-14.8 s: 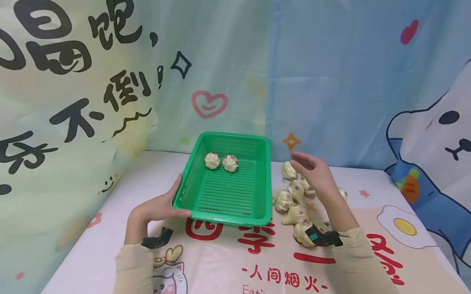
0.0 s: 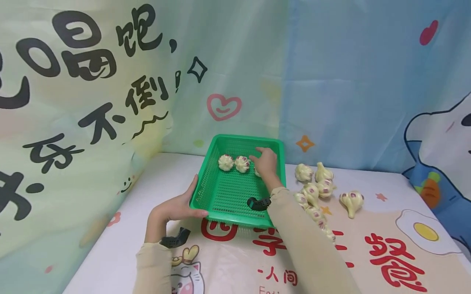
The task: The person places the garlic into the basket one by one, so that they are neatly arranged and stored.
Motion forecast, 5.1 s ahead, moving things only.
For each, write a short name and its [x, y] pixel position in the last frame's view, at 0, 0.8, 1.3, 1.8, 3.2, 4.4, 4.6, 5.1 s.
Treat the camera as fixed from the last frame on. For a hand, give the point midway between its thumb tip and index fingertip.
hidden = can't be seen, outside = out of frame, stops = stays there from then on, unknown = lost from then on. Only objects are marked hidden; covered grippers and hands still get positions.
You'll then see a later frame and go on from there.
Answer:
white garlic bulb with purple streaks: [328, 235] [328, 235] [328, 235] [328, 235] [326, 236] [330, 236] [333, 232] [338, 232]
right hand: [258, 151] [268, 156] [309, 165] [332, 176] [330, 225] [332, 232] [338, 229] [342, 227]

